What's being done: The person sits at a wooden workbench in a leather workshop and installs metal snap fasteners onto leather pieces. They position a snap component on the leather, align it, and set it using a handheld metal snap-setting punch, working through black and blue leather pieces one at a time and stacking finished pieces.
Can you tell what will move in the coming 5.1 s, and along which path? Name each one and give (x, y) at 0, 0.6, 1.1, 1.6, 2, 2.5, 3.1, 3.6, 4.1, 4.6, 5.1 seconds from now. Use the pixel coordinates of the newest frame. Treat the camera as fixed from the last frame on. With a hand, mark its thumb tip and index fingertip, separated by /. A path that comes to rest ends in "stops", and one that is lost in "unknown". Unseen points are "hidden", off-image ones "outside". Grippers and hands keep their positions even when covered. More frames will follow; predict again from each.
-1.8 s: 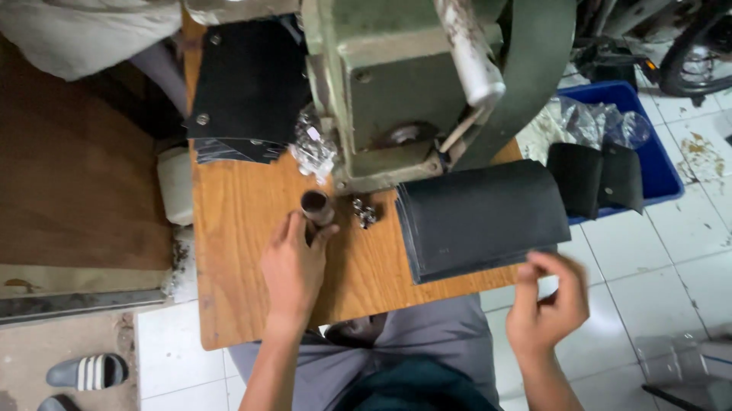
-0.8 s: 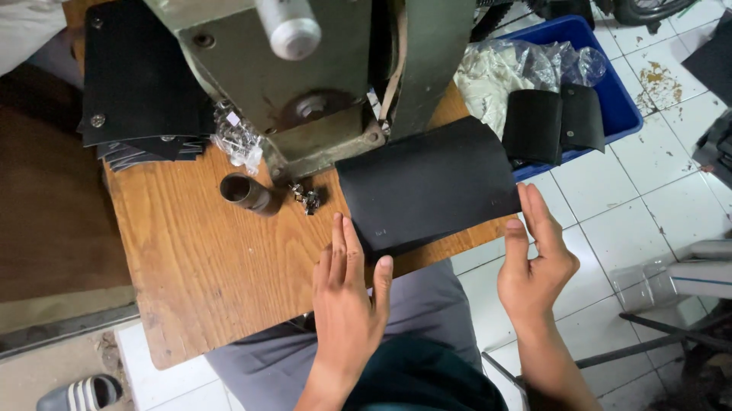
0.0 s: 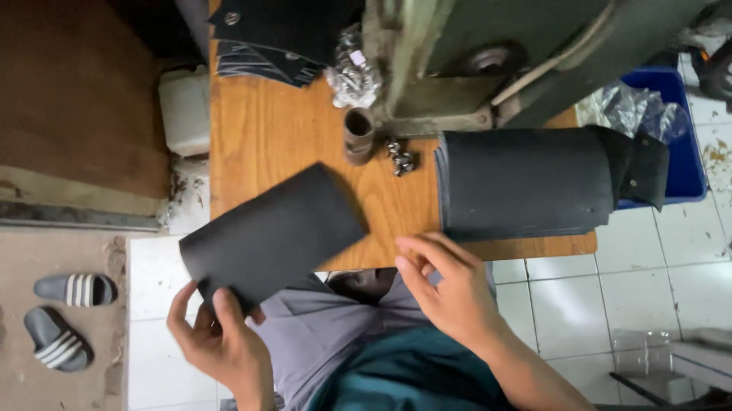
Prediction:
black leather piece with blue back: (274, 240) (290, 212) (281, 220) (281, 220) (281, 220) (281, 220) (281, 220) (281, 220) (281, 220) (303, 210) (303, 206)
metal snap fastener: hidden hidden (364, 220) (337, 273) (332, 282) (292, 281) (319, 284) (326, 309) (338, 301) (284, 282) (284, 291)
left hand: (221, 294)/(198, 285) (224, 276)/(194, 268) (280, 272)/(275, 257) (337, 281)/(334, 277) (328, 273)/(332, 278) (284, 275)/(291, 271) (312, 293)/(315, 282) (316, 314)/(306, 314) (296, 323)/(298, 296) (273, 288)/(279, 281) (281, 292)/(275, 264)
right hand: (399, 264)/(397, 242) (382, 179)/(392, 172) (368, 230)/(361, 209) (346, 274)/(341, 275) (336, 313)/(334, 309) (382, 209)/(381, 194) (323, 294)/(320, 273) (335, 322)/(333, 297) (335, 317)/(338, 291) (281, 284)/(286, 280) (284, 296)/(289, 290)

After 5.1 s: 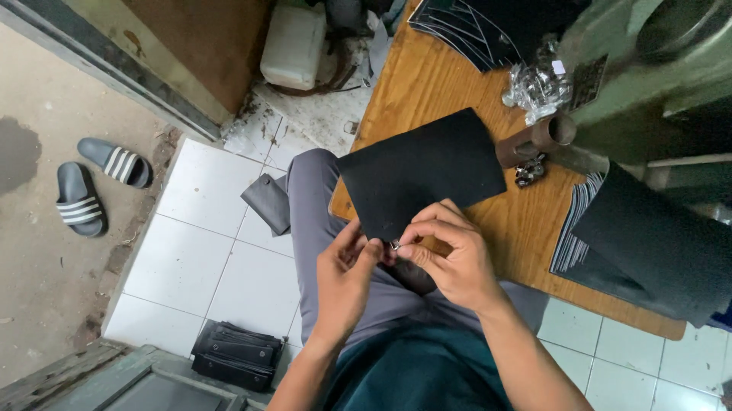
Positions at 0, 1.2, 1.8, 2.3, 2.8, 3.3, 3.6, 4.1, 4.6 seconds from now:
black leather piece with blue back: (422, 171) (418, 170) (393, 175) (389, 172) (390, 172) (395, 167) (408, 161) (415, 154) (415, 154)
clump of metal snaps: (530, 171) (530, 171) (530, 171) (530, 165) (532, 170) (508, 178) (502, 190) (473, 212) (484, 225)
metal snap fastener: (395, 243) (388, 240) hidden hidden hidden (369, 219) (384, 209) stops
left hand: (376, 243)/(375, 215) (381, 257)/(384, 229) (362, 231)/(362, 236) (361, 231)/(358, 231) (361, 230)/(359, 229) (374, 224)/(357, 203) (387, 222)/(324, 184) (445, 216)/(465, 193) (469, 226)/(465, 223)
right hand: (395, 248)/(400, 245) (398, 241)/(419, 239) (479, 193)/(485, 191) (515, 171)/(550, 153) (533, 188)/(541, 176) (516, 195)/(547, 179) (501, 203)/(514, 199) (481, 225)/(484, 216) (477, 224)/(482, 205)

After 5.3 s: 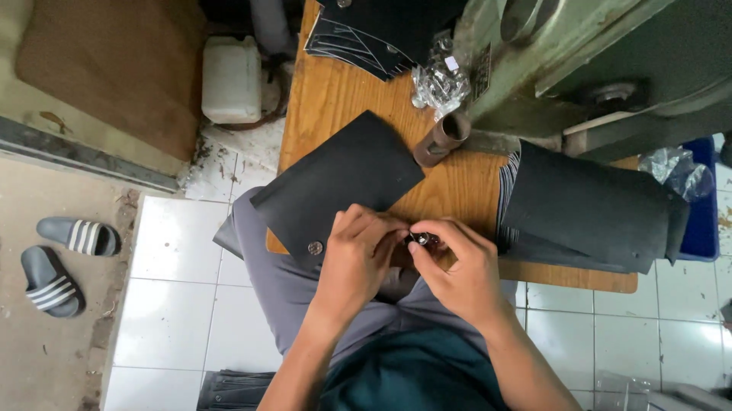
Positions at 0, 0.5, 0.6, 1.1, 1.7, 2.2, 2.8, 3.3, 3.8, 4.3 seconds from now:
black leather piece with blue back: (337, 186) (337, 186) (337, 186) (337, 186) (337, 186) (337, 186) (337, 186) (325, 200) (300, 234) (315, 216)
clump of metal snaps: (422, 240) (433, 234) (443, 216) (481, 161) stops
metal snap fastener: (316, 248) (316, 248) (316, 248) (316, 248) (316, 248) (316, 248) (316, 248) (289, 255) (258, 285) (248, 245)
metal snap fastener: hidden (395, 217) (395, 217) (412, 232) (419, 262) (412, 262) (423, 234) (399, 222) (382, 258) (374, 274)
left hand: (408, 225)/(408, 227) (392, 220)/(390, 221) (389, 222)/(386, 221) (406, 239)/(404, 233) (413, 268)/(416, 252) (406, 262)/(407, 256) (282, 239)/(257, 236) (271, 257)/(256, 235) (321, 280)/(310, 268) (332, 260)/(345, 289)
right hand: (411, 242)/(407, 229) (430, 232)/(429, 225) (447, 220)/(452, 206) (415, 247)/(418, 222) (423, 262)/(412, 259) (415, 271)/(405, 251) (428, 242)/(420, 232) (400, 225)/(404, 219) (385, 264)/(388, 259) (378, 278)/(379, 273)

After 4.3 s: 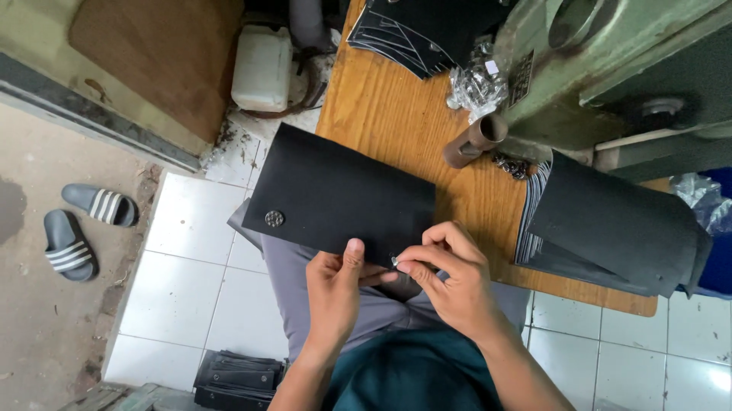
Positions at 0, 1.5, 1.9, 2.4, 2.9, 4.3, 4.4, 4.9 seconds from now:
black leather piece with blue back: (341, 199) (351, 199) (358, 195) (360, 209) (373, 216) (368, 215) stops
metal snap fastener: (274, 218) (282, 236) (279, 239) (278, 252) (292, 263) (286, 265) (288, 266) (289, 260)
metal snap fastener: (396, 261) (402, 259) (407, 261) (413, 263) hidden (430, 261) (425, 260) (414, 255)
left hand: (354, 244)/(362, 274) (373, 254)/(380, 267) (370, 250)/(381, 259) (383, 262)/(384, 282) (391, 265)/(395, 280) (399, 269)/(409, 279) (398, 267)/(403, 284) (390, 266)/(396, 279)
right hand: (399, 266)/(401, 261) (408, 267)/(447, 189) (402, 265)/(465, 185) (406, 276)/(484, 190) (419, 279)/(418, 243) (433, 270)/(436, 264) (429, 269)/(433, 259) (418, 262)/(419, 243)

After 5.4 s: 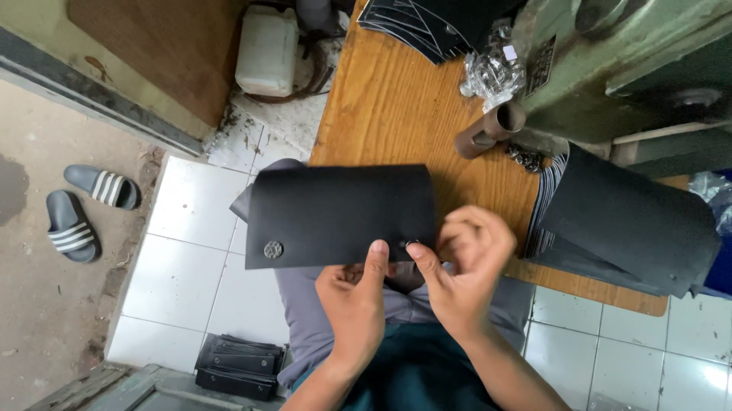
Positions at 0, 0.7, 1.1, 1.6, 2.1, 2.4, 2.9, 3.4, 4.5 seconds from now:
black leather piece with blue back: (342, 217) (372, 300) (376, 307) (378, 306) (375, 305) (380, 310) (386, 315) (391, 325) (392, 326)
metal snap fastener: (273, 249) (281, 256) (286, 261) (285, 264) (288, 266) (297, 263) (307, 265) hidden hidden
metal snap fastener: (408, 243) hidden hidden hidden (428, 270) (431, 274) (428, 270) hidden hidden
left hand: (378, 247)/(383, 288) (411, 245)/(390, 226) (405, 246)/(379, 258) (404, 244)/(384, 257) (414, 258)/(387, 266) (420, 263)/(389, 276) (420, 272)/(407, 273) (420, 275)/(413, 277) (416, 270)/(398, 280)
right hand: (412, 248)/(472, 210) (439, 255)/(420, 252) (444, 255)/(442, 272) (439, 264)/(429, 266) (438, 262)/(431, 267) (441, 270)/(431, 275) (437, 272)/(420, 276) (439, 276)/(422, 280) (437, 287)/(420, 281)

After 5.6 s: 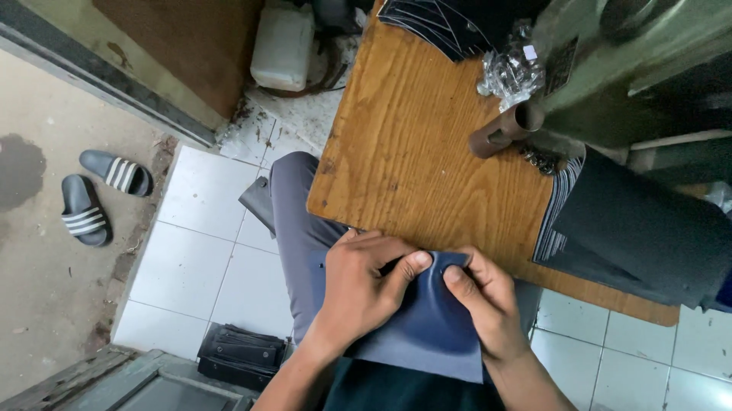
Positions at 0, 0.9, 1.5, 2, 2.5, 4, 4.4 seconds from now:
black leather piece with blue back: (403, 314) (389, 307) (384, 313) (379, 296) (381, 245) (376, 174) (372, 173)
metal snap fastener: hidden (300, 267) (294, 266) (290, 257) hidden (368, 240) hidden
metal snap fastener: hidden hidden hidden (431, 267) hidden (435, 151) (433, 146)
left hand: (425, 258)/(415, 265) (423, 257)/(402, 268) (417, 261)/(405, 268) (412, 257)/(396, 254) (292, 232)/(289, 201) (360, 242)/(365, 235) (343, 239)/(354, 223)
right hand: (450, 275)/(436, 274) (441, 271)/(431, 266) (436, 283)/(424, 270) (448, 267)/(430, 258) (467, 187)/(456, 199) (459, 201)/(455, 194) (492, 162)/(562, 129)

